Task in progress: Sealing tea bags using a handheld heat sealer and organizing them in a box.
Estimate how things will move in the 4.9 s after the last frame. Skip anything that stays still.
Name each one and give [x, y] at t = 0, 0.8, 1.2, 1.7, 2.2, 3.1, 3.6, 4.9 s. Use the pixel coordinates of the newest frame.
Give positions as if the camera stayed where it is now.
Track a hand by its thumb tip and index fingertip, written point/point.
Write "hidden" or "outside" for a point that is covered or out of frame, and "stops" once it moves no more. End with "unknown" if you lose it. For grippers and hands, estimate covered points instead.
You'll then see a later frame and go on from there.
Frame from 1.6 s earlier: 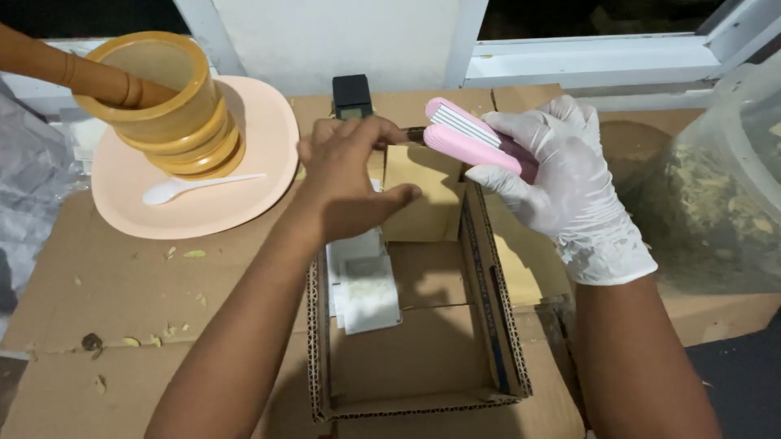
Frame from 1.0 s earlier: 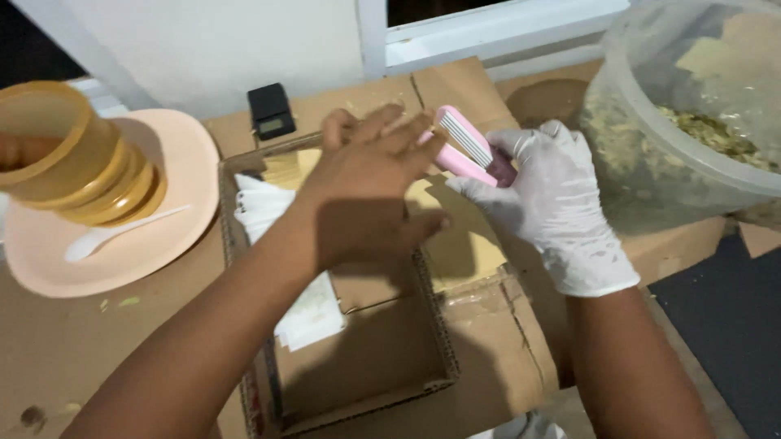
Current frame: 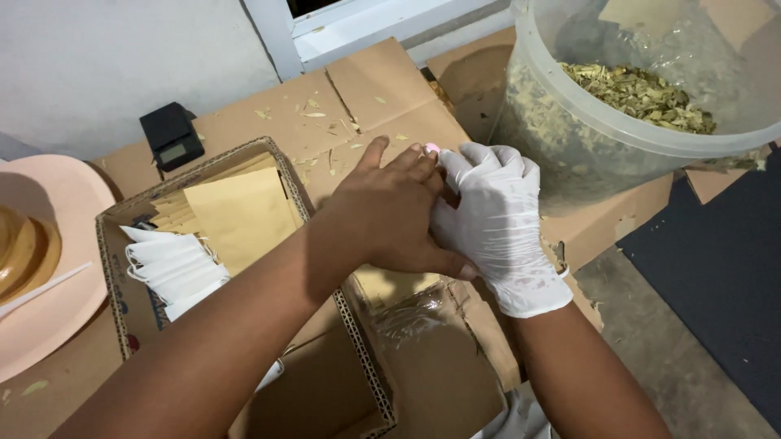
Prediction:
pink handheld heat sealer: [432, 151] [402, 205] [383, 240] stops
tan paper envelope: [244, 217] [244, 217] [241, 236] [236, 239] [220, 244] [202, 212] [156, 178] [178, 208]
left hand: [477, 280]/[447, 170] [236, 241]/[187, 156] [215, 265]/[143, 176] [227, 266]/[176, 187] [219, 252]/[221, 247] [180, 222]/[190, 234] [182, 227]/[172, 228] [173, 275]/[152, 258]
right hand: [440, 194]/[442, 165] [280, 208]/[267, 147] [242, 219]/[216, 161] [232, 214]/[221, 179] [211, 217]/[211, 186] [216, 212]/[212, 153] [222, 170]/[209, 147] [227, 163]/[209, 154]

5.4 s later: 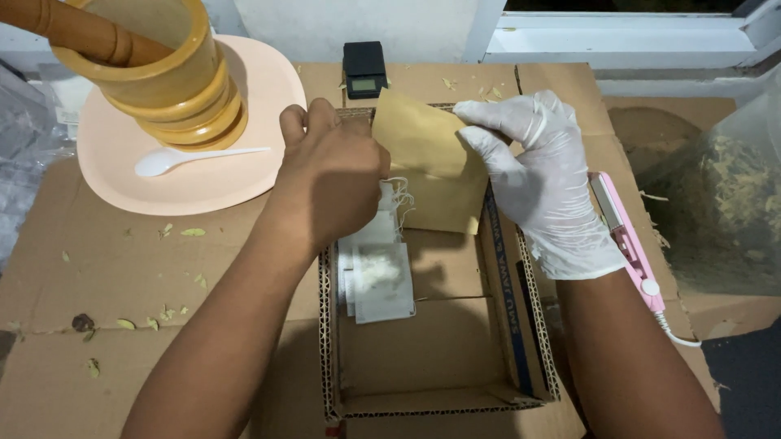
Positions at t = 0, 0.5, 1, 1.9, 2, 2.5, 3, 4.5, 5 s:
tan paper envelope: [428, 151] [433, 159] [432, 191] stops
left hand: [334, 185]/[362, 198] [328, 198]/[381, 210] [432, 172]/[410, 148] [393, 187]/[393, 159] [397, 178]/[397, 159] [397, 190]/[398, 168] [380, 185]/[391, 159] [333, 225]/[346, 233] [341, 218]/[349, 237]
right hand: [462, 130]/[455, 112] [470, 128]/[459, 120] [448, 170]/[440, 157] [469, 223]/[444, 216] [457, 228]/[446, 215] [459, 187]/[452, 186] [448, 189]/[458, 174] [424, 220]/[414, 203] [394, 297]/[424, 255]

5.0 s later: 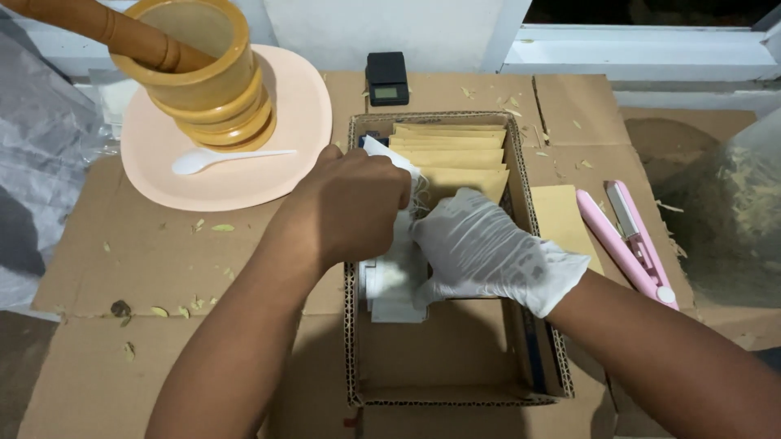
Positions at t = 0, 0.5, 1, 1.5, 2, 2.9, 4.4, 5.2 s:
white filled tea bag: [398, 287] [397, 253] [404, 231] [414, 213] [425, 172] [464, 210] [459, 217] [458, 214]
left hand: [368, 214]/[376, 232] [364, 211]/[389, 208] [379, 229]/[403, 198] [377, 204]/[408, 183] [391, 184]/[405, 148] [379, 205]/[374, 209] [451, 197]/[441, 172] [426, 222]/[428, 202]
right hand: [415, 292]/[445, 253] [417, 253]/[434, 231] [418, 237]/[437, 224] [430, 223]/[429, 209] [455, 188]/[457, 179] [458, 211]/[450, 206] [456, 203]/[439, 163] [465, 200]/[439, 125]

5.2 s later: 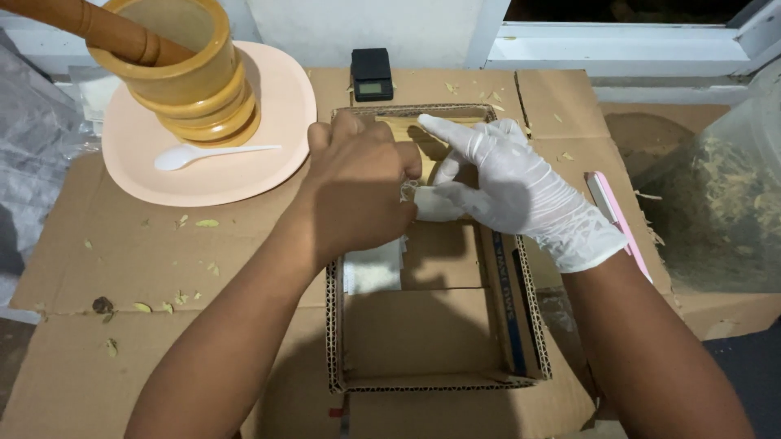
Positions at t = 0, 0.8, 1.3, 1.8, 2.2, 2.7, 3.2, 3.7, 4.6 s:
pink handheld heat sealer: [616, 222] [616, 222] [616, 222] [616, 222] [616, 222] [616, 222] [609, 213] [611, 201] [464, 146]
white filled tea bag: [437, 204] [437, 202] [437, 201] [438, 197] [455, 185] [455, 185] [455, 185] [449, 190] [438, 196]
left hand: [405, 212]/[407, 192] [414, 195]/[407, 198] [409, 187]/[399, 190] [413, 187]/[404, 179] [524, 196]/[507, 115] [635, 295]/[637, 177] [572, 258]/[572, 213] [578, 205]/[587, 196] [408, 192]/[405, 169]
right hand: [445, 190]/[418, 116] [444, 188]/[413, 115] [445, 184]/[417, 122] [449, 172]/[434, 129] [496, 174]/[499, 125] [614, 211]/[628, 202] [590, 243]/[599, 207] [609, 234]/[612, 186] [464, 164]/[462, 117]

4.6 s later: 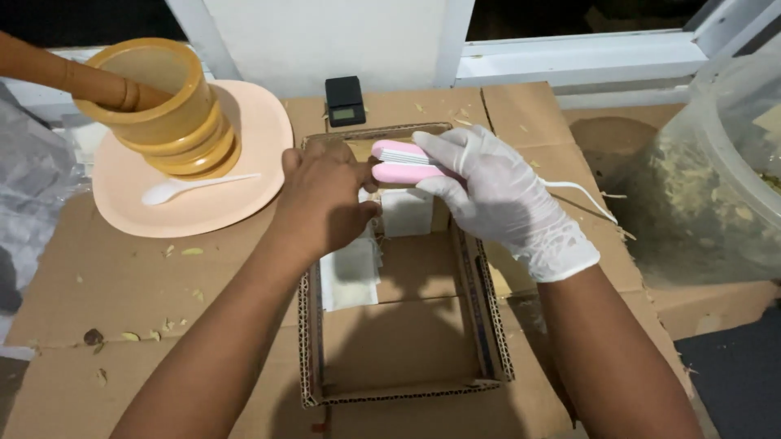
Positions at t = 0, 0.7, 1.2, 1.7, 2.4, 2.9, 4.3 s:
pink handheld heat sealer: [421, 165] [438, 177] [431, 180] [415, 184] [411, 183] stops
white filled tea bag: [406, 212] [398, 205] [395, 201] [393, 206] [394, 208] stops
left hand: [379, 210]/[375, 189] [374, 194]/[368, 194] [378, 201]/[371, 190] [377, 194]/[371, 197] [380, 201]/[371, 200] [383, 202]/[371, 203] [393, 203]/[383, 182]
right hand: [423, 181]/[418, 138] [438, 195]/[427, 148] [434, 192]/[427, 157] [420, 199]/[412, 159] [416, 194]/[408, 157] [413, 198]/[404, 159] [412, 202]/[406, 165]

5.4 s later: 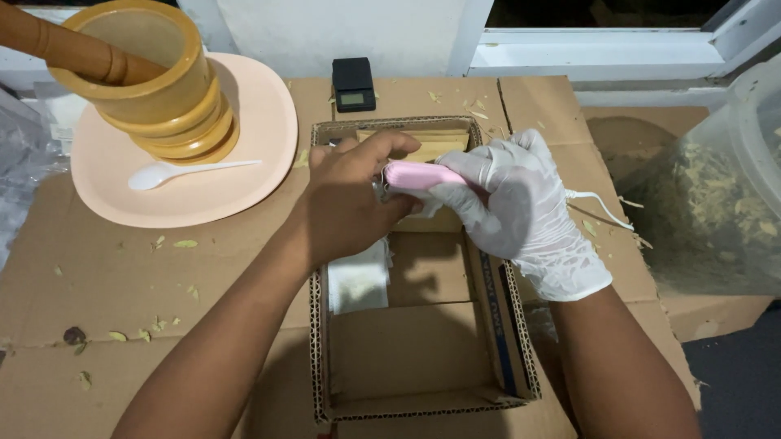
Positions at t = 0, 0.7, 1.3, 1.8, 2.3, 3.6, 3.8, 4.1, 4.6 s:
left hand: [413, 207]/[413, 148] [415, 209]/[416, 169] [407, 199]/[412, 165] [406, 202]/[411, 167] [404, 199]/[412, 164] [405, 200]/[410, 169] stops
right hand: [423, 188]/[435, 183] [429, 185]/[439, 194] [424, 180]/[429, 199] [426, 183]/[428, 201] [431, 180]/[428, 196] stops

